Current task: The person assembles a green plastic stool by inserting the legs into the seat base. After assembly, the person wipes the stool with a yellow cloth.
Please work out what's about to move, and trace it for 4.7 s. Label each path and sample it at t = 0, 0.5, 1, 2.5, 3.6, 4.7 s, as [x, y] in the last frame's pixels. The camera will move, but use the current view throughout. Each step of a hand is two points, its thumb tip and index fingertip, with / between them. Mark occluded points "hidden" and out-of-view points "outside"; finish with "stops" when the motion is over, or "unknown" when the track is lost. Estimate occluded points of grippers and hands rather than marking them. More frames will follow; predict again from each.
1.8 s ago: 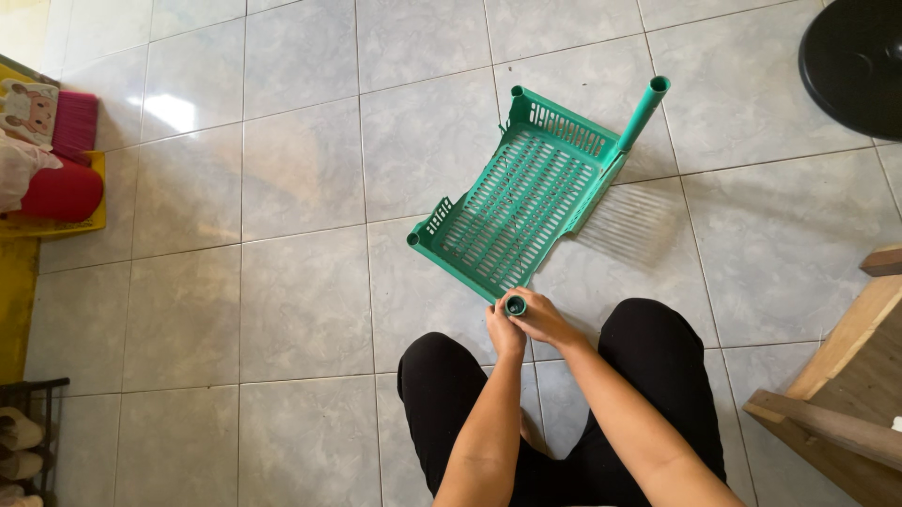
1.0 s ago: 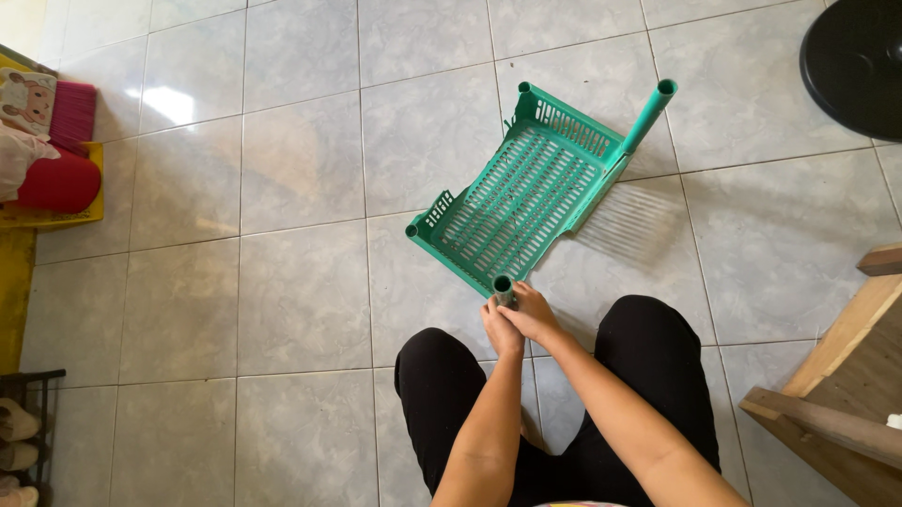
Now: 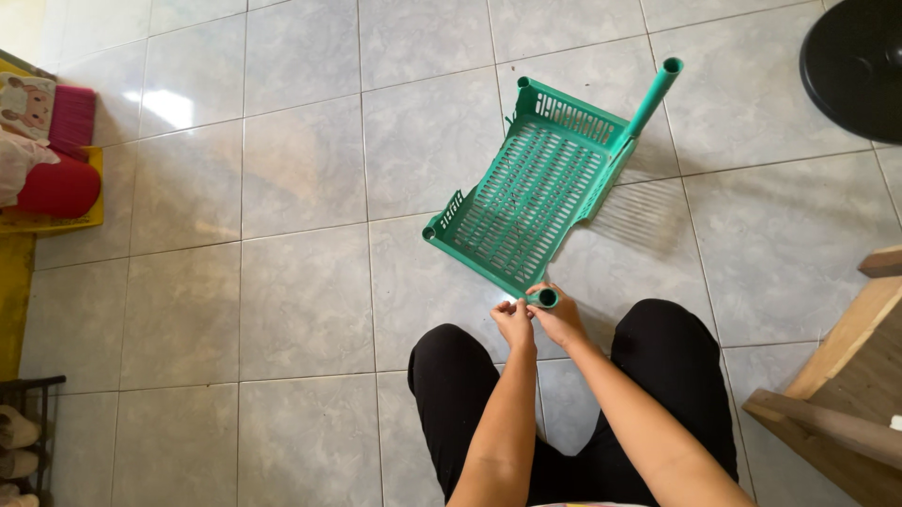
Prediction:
green slotted plastic tray with broken side: [531, 194] [546, 184] [560, 196] [529, 209] [511, 217] [399, 280]
green plastic tube leg: [543, 299] [584, 278] [622, 249] [594, 267] [578, 230] [470, 253]
left hand: [521, 296]/[509, 298] [566, 294]/[562, 275] [598, 293]/[601, 275] [582, 306]/[573, 292] [526, 299]/[501, 288] [415, 374]/[398, 369]
right hand: [529, 308]/[530, 296] [565, 283]/[576, 274] [603, 261]/[612, 255] [567, 268]/[575, 279] [573, 248]/[587, 230] [473, 266]/[471, 256]

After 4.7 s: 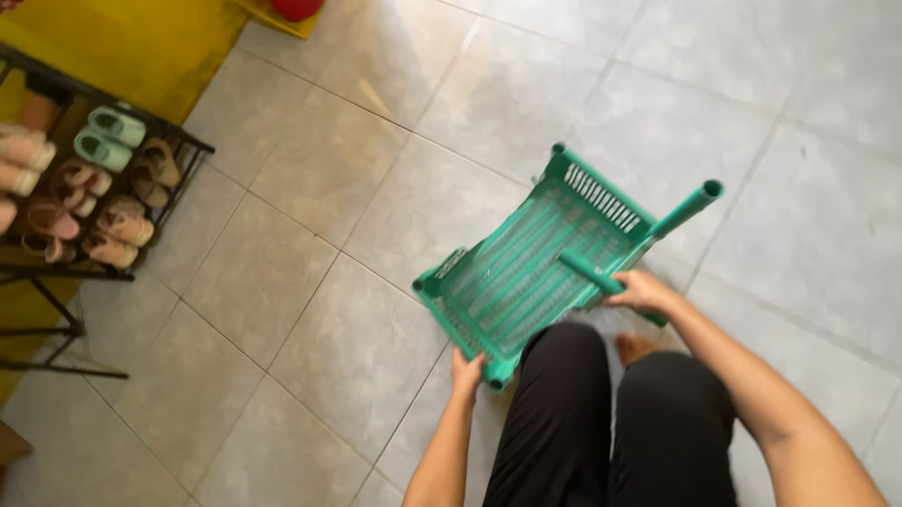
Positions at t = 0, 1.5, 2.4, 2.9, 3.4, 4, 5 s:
green slotted plastic tray with broken side: [533, 268] [498, 480] outside stops
green plastic tube leg: [612, 287] [476, 411] outside [511, 448] outside hidden hidden
green plastic tube leg: [684, 211] [684, 211] [684, 211] [468, 391] [472, 418] stops
left hand: [485, 354]/[473, 338] outside [469, 506]/outside [476, 448]/[478, 460] outside unknown
right hand: [608, 302]/[609, 289] [489, 421]/[470, 405] [514, 431]/[485, 423] [488, 414]/[471, 400] outside unknown

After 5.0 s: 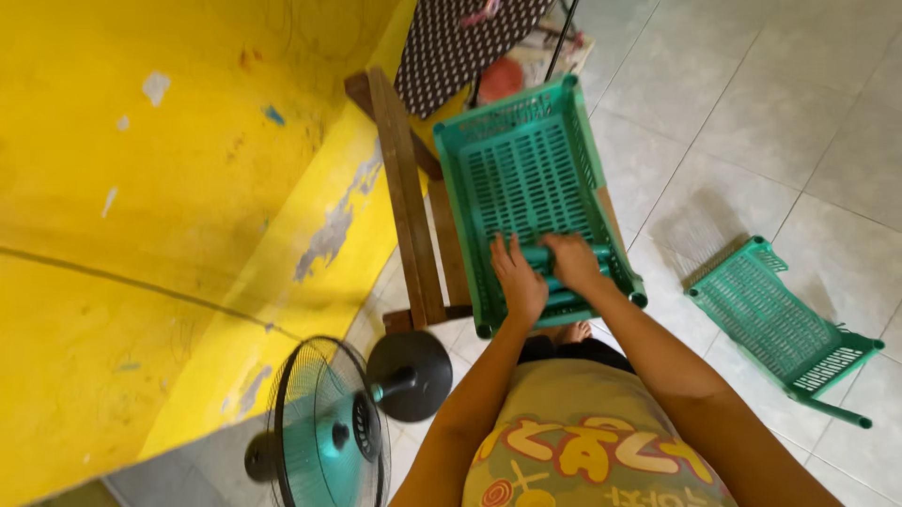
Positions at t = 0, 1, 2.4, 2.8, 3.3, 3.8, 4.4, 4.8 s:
green plastic tube leg: [833, 410] [833, 410] [833, 410] [820, 406] [824, 390] [803, 390] [817, 395] [819, 391]
left hand: [532, 266]/[510, 235] [767, 344]/[800, 320] [829, 424]/[832, 415] [793, 399]/[796, 386] [787, 390]/[794, 385] stops
right hand: [556, 255]/[541, 240] [778, 331]/[777, 332] [831, 416]/[829, 418] [809, 390]/[826, 398] [804, 379]/[807, 391] [791, 378]/[790, 386] [801, 379]/[801, 383] [807, 376]/[802, 383]

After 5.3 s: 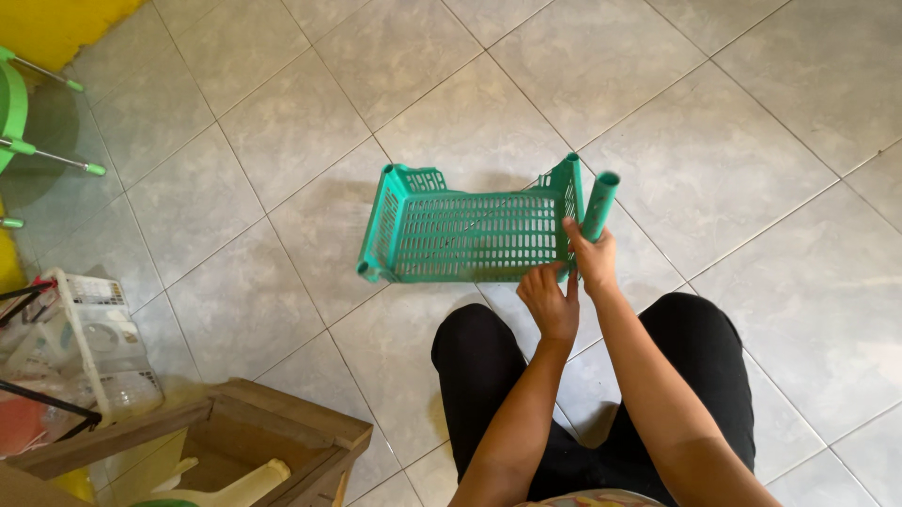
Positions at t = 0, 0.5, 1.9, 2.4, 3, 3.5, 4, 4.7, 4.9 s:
green slotted plastic tray with broken side: [475, 230] [472, 230] [464, 222] [476, 214] [476, 211] [476, 215] [473, 220] [484, 210] [491, 202]
green plastic tube leg: [596, 213] [586, 229] [578, 226] [579, 219] [582, 219] [587, 218] [606, 221] [614, 221] [586, 224]
left hand: [573, 274]/[559, 268] [560, 267]/[568, 265] [549, 267]/[562, 267] [548, 266]/[558, 270] [548, 266]/[560, 268] [555, 264]/[565, 270] [564, 269]/[571, 270] [564, 269]/[567, 272] [552, 266]/[565, 271]
right hand: [568, 223]/[573, 235] [555, 237]/[564, 248] [550, 259]/[571, 256] [548, 259]/[573, 256] [551, 260]/[570, 257] [559, 247]/[572, 244] [572, 233]/[576, 249] [572, 239]/[581, 251] [555, 245]/[561, 249]

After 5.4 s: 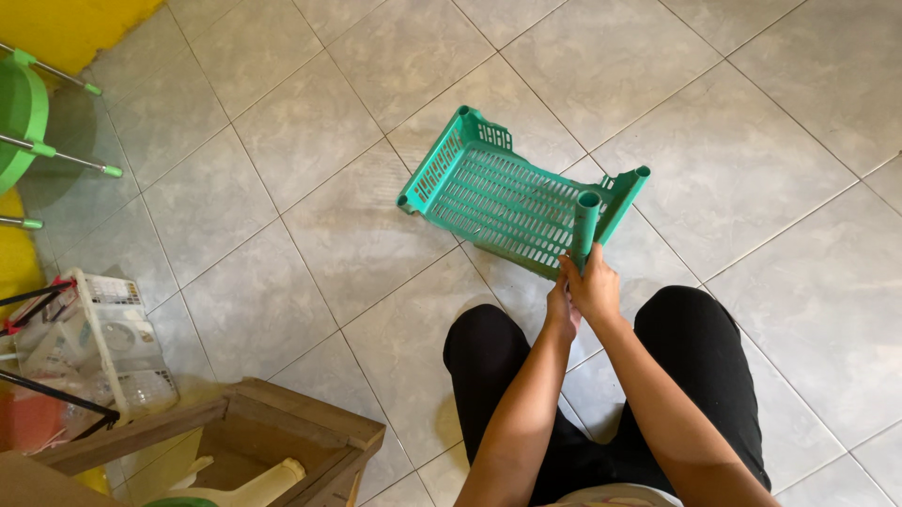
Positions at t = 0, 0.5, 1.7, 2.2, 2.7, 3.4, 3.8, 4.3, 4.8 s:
green slotted plastic tray with broken side: [512, 200] [514, 200] [505, 175] [522, 157] [520, 151] [533, 159] [534, 147] stops
green plastic tube leg: [584, 234] [585, 235] [578, 205] [590, 189] [580, 194] [593, 218] [610, 176] [596, 193] [598, 186]
left hand: [561, 269]/[573, 262] [565, 270]/[581, 270] [556, 234]/[574, 238] [564, 223]/[583, 221] [559, 215]/[578, 211] [569, 238]/[580, 238] [576, 220]/[585, 228] [571, 226]/[587, 227] [565, 222]/[582, 224]
right hand: [562, 259]/[582, 253] [566, 266]/[589, 258] [559, 236]/[579, 229] [574, 221]/[593, 213] [564, 217]/[582, 201] [577, 232]/[594, 219] [588, 192]/[598, 191] [572, 202]/[584, 206] [578, 216]/[600, 210]

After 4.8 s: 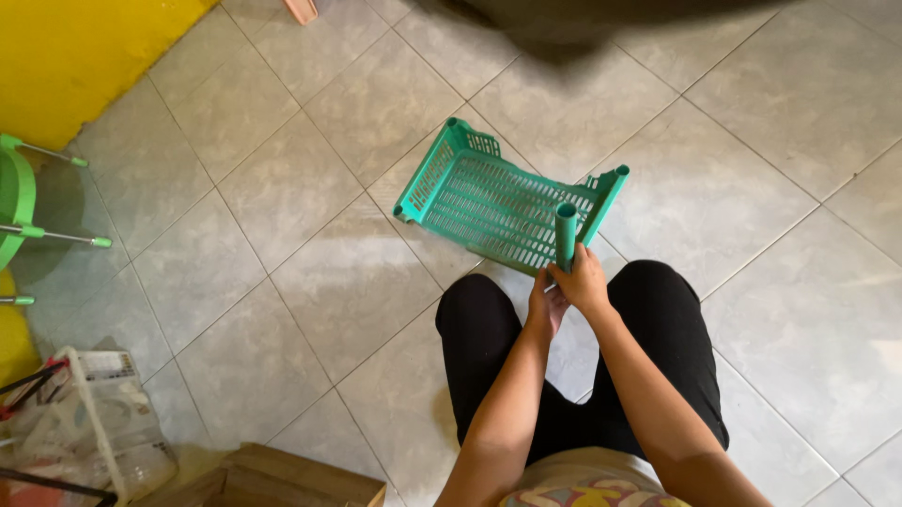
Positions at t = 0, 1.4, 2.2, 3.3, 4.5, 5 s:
green slotted plastic tray with broken side: [505, 204] [500, 211] [499, 207] [500, 211] [485, 225] [485, 225]
green plastic tube leg: [565, 238] [563, 272] [559, 256] [562, 255] [200, 440] outside
left hand: [539, 270]/[557, 268] [539, 273]/[559, 280] [536, 268]/[543, 266] [542, 264]/[545, 257] outside/[234, 478] outside
right hand: [549, 268]/[570, 260] [551, 290]/[563, 280] [540, 274]/[553, 259] [546, 269]/[557, 254] [265, 500]/[283, 446] outside

